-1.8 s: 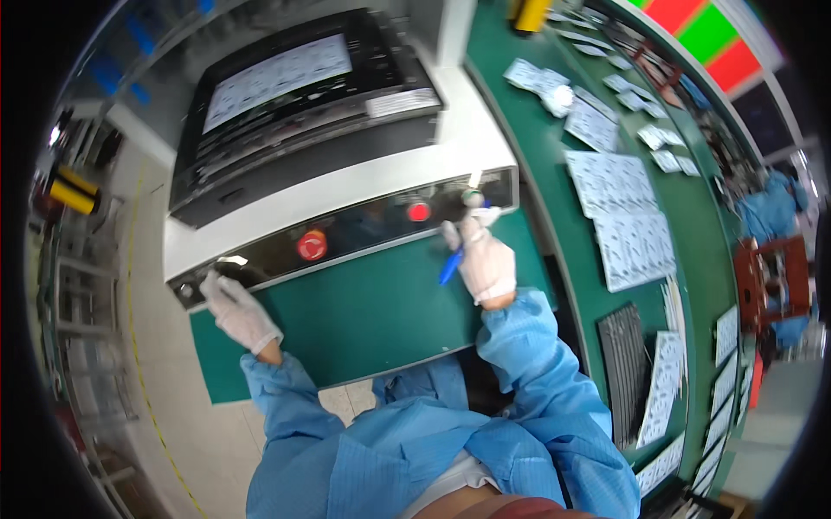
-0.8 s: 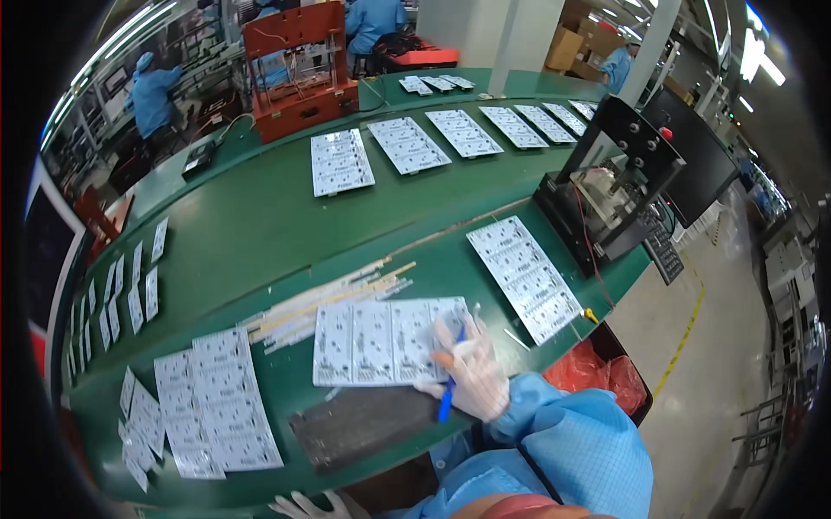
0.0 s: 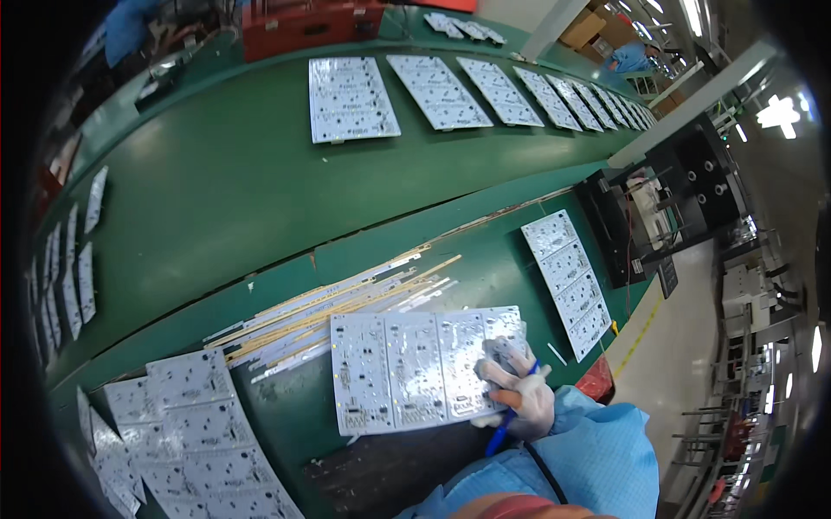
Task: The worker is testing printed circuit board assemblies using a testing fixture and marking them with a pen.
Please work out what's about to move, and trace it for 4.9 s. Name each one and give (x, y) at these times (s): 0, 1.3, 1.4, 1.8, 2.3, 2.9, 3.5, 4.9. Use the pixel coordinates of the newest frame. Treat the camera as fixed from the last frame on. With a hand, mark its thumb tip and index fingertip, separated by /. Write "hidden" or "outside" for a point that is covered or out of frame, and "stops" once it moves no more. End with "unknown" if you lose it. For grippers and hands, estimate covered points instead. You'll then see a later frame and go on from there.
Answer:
blue pen: (506, 422) (517, 459) (523, 443) (540, 454) (528, 453) (519, 466) (518, 465) (473, 467)
four-board circuit panel: (428, 367) (511, 518) (510, 501) outside outside outside outside outside
right hand: (471, 420)/(491, 393) (521, 460)/(513, 433) (529, 444)/(517, 420) (538, 465)/(519, 436) (512, 456)/(492, 451) (506, 473)/(478, 443) (503, 464)/(481, 452) (446, 467)/(440, 458)

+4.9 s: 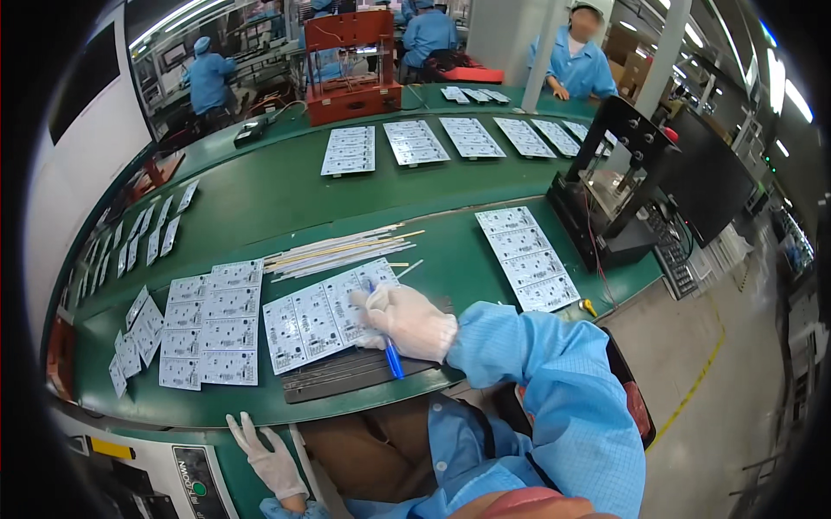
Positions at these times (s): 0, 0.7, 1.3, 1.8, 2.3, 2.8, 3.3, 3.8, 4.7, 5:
blue pen: (388, 346) (435, 383) (431, 375) (435, 373) (406, 382) (395, 352) (410, 376) (419, 382) (461, 385) (449, 485)
four-board circuit panel: (331, 315) (353, 355) (350, 347) (353, 346) (331, 343) (338, 311) (337, 338) (343, 354) (363, 338) (326, 435)
left hand: (261, 427)/(236, 412) (228, 517)/(203, 498) (261, 511)/(256, 495) (262, 514)/(257, 498) (250, 507)/(241, 486) (230, 471)/(231, 467) (244, 501)/(239, 485) (252, 515)/(244, 499) unknown
right hand: (361, 320)/(364, 322) (404, 352)/(401, 327) (408, 347)/(406, 343) (410, 368)/(401, 328) (386, 366)/(374, 338) (371, 335)/(379, 309) (379, 363)/(368, 331) (396, 367)/(385, 336) (440, 365)/(425, 356) (428, 462)/(404, 455)

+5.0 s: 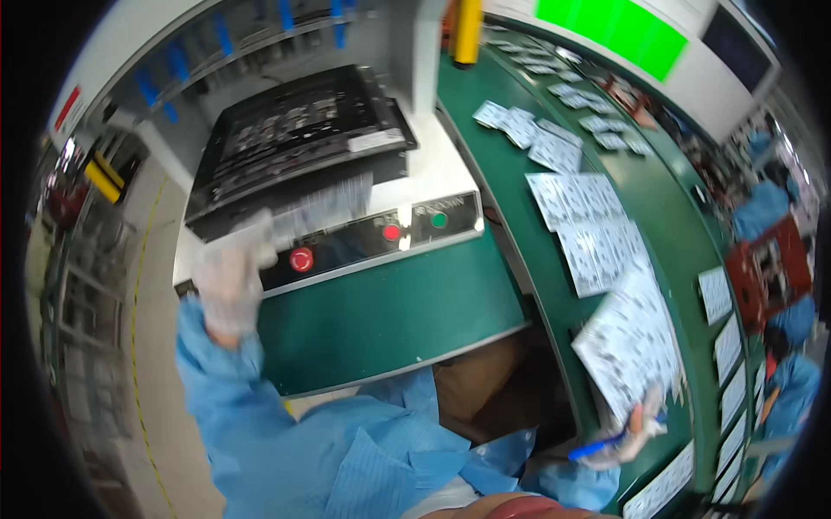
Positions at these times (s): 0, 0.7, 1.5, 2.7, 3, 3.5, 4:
blue pen: (604, 444) (348, 179) (285, 144) (411, 238) (351, 349) (644, 394) (692, 410)
four-board circuit panel: (309, 211) (368, 322) (368, 322) (368, 322) (376, 296) (585, 322) (654, 353)
four-board circuit panel: (631, 340) (294, 125) (264, 133) (289, 109) (289, 109) hidden hidden
left hand: (248, 239)/(259, 220) (223, 278)/(218, 258) (221, 270)/(222, 258) (218, 263)/(218, 252) (214, 265)/(203, 252) (473, 230)/(466, 193) (578, 213)/(606, 197)
right hand: (626, 422)/(641, 404) (331, 155)/(330, 127) (260, 140)/(272, 136) (415, 215)/(425, 210) (353, 301)/(350, 283) (659, 360)/(639, 314) (709, 386)/(703, 351)

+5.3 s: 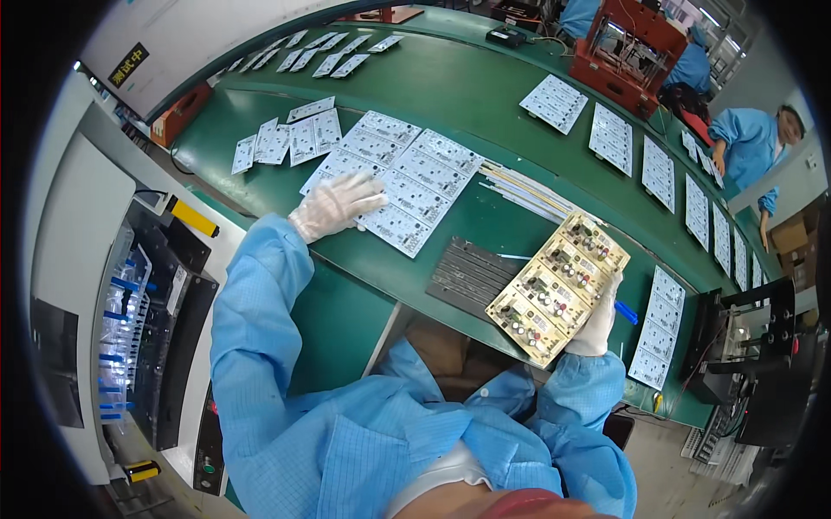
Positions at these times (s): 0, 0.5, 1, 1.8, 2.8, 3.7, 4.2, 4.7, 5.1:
blue pen: (625, 310) (625, 294) (625, 302) (607, 306) (616, 316) (633, 321) (619, 335) (592, 391) (555, 352)
four-board circuit panel: (557, 287) (557, 265) (565, 268) (554, 304) (564, 303) (583, 240) (565, 268) (522, 251) (519, 269)
overlapping pair of circuit panels: (393, 179) (445, 124) (626, 93) (701, 124) (691, 136) (751, 149) (751, 149) hidden hidden
left hand: (350, 214)/(375, 198) (382, 123)/(403, 106) (646, 57)/(652, 57) (706, 82)/(694, 87) (693, 90)/(682, 101) (517, 220)/(532, 187) (485, 240)/(521, 231) (408, 230)/(469, 207) (420, 238)/(484, 222)
right hand: (620, 276)/(592, 253) (624, 264)/(599, 241) (579, 281)/(629, 257) (576, 283)/(603, 259) (577, 292)/(610, 270) (642, 282)/(621, 237) (614, 297)/(601, 258) (581, 351)/(592, 342) (536, 317)/(554, 310)

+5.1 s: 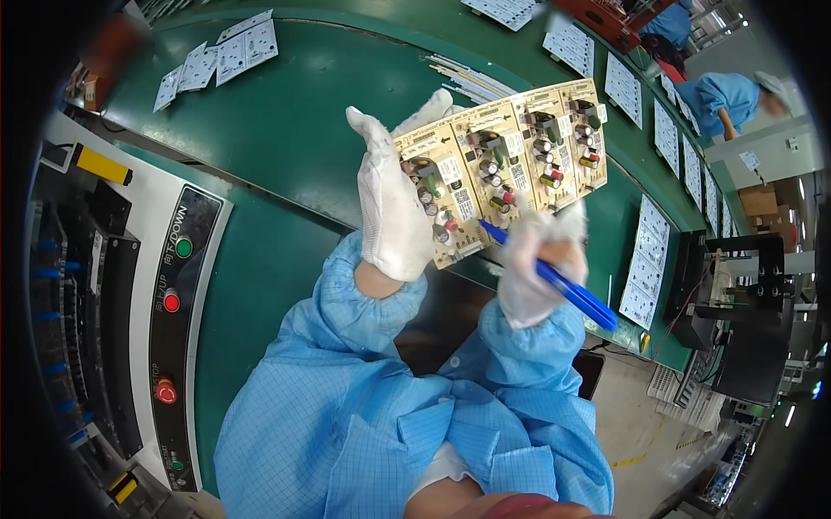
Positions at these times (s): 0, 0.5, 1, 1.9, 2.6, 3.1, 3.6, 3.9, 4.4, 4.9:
blue pen: (551, 276) (640, 256) (662, 234) (631, 207) (582, 245) (541, 232) (562, 177) (629, 183) outside outside
four-board circuit panel: (496, 166) (504, 160) (517, 164) (517, 171) (558, 134) (499, 193) hidden hidden hidden hidden
pair of small circuit boards: hidden hidden hidden hidden hidden hidden (455, 162) (356, 9) outside outside
pair of small circuit boards: hidden hidden hidden hidden hidden hidden (535, 211) (577, 196) (467, 5) outside
thin panel edge strip: hidden hidden hidden hidden hidden (547, 172) (514, 108) hidden hidden hidden
left hand: (352, 115)/(446, 98) (345, 110)/(442, 93) (349, 107)/(446, 97) (450, 69)/(469, 103) (442, 128)/(464, 111) (504, 178)/(488, 155) (471, 123)/(483, 114) outside outside outside
right hand: (522, 229)/(546, 220) (632, 197)/(625, 215) (672, 192)/(658, 215) (611, 179)/(603, 177) (621, 184)/(606, 165) (538, 202)/(550, 194) (549, 161)/(557, 153) (609, 142)/(611, 153) outside outside

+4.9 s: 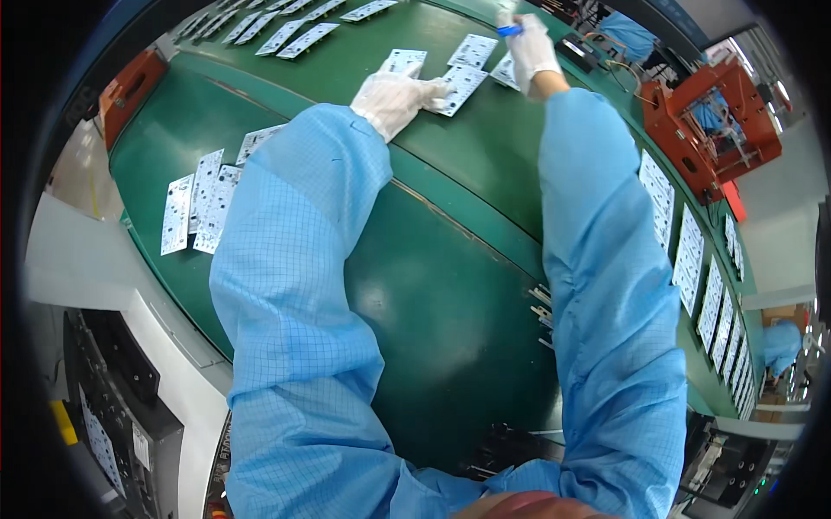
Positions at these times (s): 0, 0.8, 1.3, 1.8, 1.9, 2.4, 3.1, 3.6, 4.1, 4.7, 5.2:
blue pen: (510, 30) (623, 207) (627, 252) hidden hidden outside outside outside outside outside outside
four-board circuit panel: (101, 441) (101, 441) (101, 441) (101, 441) (101, 441) (101, 441) (101, 441) (101, 441) (130, 450) outside outside
four-board circuit panel: (506, 71) (562, 157) (557, 196) (784, 426) hidden outside (696, 513) outside outside outside outside
pair of small circuit boards: (431, 78) (445, 71) (422, 119) stops
pair of small circuit boards: (486, 36) (497, 71) stops
thin tan panel edge strips: (523, 476) (523, 476) (523, 476) (562, 484) (570, 475) (651, 460) (600, 385) hidden hidden hidden hidden
left hand: (426, 97)/(446, 87) (511, 120)/(503, 65) outside/(516, 508) outside/(595, 506) outside/(608, 501) (643, 516)/(639, 511) (601, 483)/(631, 453) outside unknown
right hand: (505, 22)/(508, 26) (599, 207)/(610, 168) (626, 220)/(621, 215) unknown

